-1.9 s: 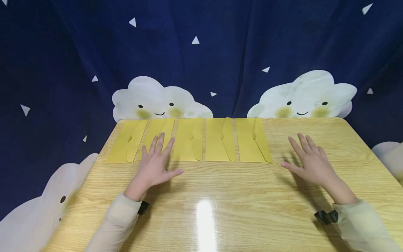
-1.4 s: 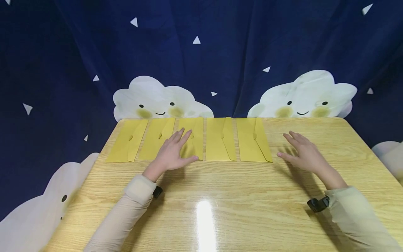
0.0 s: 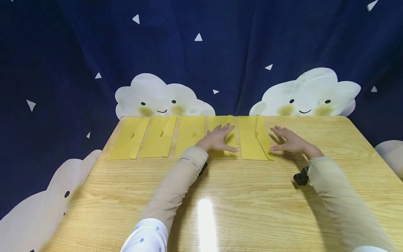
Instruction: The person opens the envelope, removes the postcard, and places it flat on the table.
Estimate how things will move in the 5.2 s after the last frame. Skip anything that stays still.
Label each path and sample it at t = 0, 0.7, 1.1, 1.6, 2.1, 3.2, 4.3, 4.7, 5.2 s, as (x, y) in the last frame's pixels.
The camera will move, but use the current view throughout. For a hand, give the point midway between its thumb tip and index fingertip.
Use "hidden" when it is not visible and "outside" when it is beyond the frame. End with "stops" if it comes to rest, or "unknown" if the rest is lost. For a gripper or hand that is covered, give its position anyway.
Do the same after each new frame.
yellow envelope: (255, 137) (254, 137) (255, 137) (254, 138) (254, 139) (256, 145) (256, 147) (255, 150) (256, 156)
left hand: (237, 138) (246, 140) unknown
right hand: (272, 138) (265, 140) (264, 141) unknown

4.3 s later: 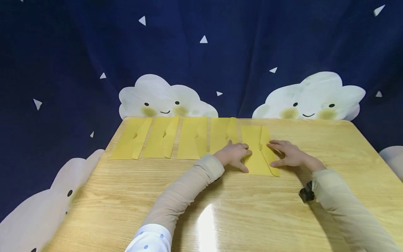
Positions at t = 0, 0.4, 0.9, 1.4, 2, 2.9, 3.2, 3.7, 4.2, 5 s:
yellow envelope: (259, 150) (258, 153) (259, 158) (260, 164) (262, 172) (262, 181) (263, 186) (263, 193) (263, 195) (264, 198)
left hand: (252, 162) (252, 165) (251, 169) (251, 175) (252, 184) (252, 195) (252, 200) (252, 207) (252, 210) (252, 213)
right hand: (270, 154) (271, 158) (272, 164) (273, 169) (275, 178) (276, 188) (277, 192) (277, 199) (277, 201) (277, 203)

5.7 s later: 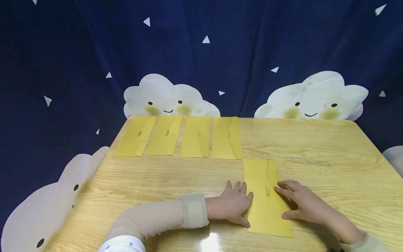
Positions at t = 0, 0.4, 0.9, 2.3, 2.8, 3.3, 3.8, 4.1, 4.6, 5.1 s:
left hand: (253, 209) (257, 192) (267, 179) (271, 191) (272, 192) (270, 192) stops
right hand: (278, 201) (278, 201) (278, 201) (277, 199) (270, 192) (269, 193) (268, 194) (268, 194) (269, 193) (273, 191)

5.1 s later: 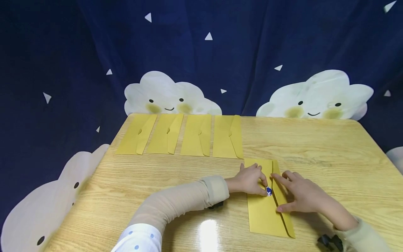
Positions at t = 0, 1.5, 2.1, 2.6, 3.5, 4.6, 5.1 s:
left hand: (269, 193) (269, 193) (269, 194) (271, 193) (274, 181) (286, 187) (282, 187)
right hand: (275, 191) (294, 193) (290, 197) stops

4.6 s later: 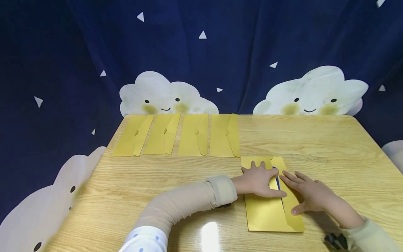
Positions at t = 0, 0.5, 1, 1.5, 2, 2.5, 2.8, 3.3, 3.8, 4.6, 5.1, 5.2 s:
blue postcard with white text: (278, 184) (278, 184) (278, 184) (278, 184) (278, 184) (281, 191) (283, 189) (282, 189) (282, 189) (282, 190) (285, 192) (286, 192)
right hand: (286, 194) (285, 193) (284, 191) (282, 196) (283, 196) (285, 195) (287, 194) (290, 188) (287, 183) (285, 181) (288, 181) (290, 181)

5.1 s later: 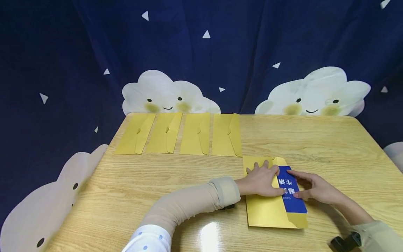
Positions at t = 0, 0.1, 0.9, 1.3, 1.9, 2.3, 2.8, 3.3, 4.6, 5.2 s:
blue postcard with white text: (290, 189) (291, 189) (294, 188) (295, 187) (299, 186) (304, 184) (309, 181) (311, 180) (320, 182) (323, 181)
left hand: (282, 184) (283, 185) (283, 184) (283, 185) (283, 185) (283, 185) (284, 188) (283, 188) (264, 214) (265, 214)
right hand: (290, 181) (292, 181) (299, 179) (302, 179) (309, 178) (316, 174) (322, 171) (323, 171) (334, 172) (337, 172)

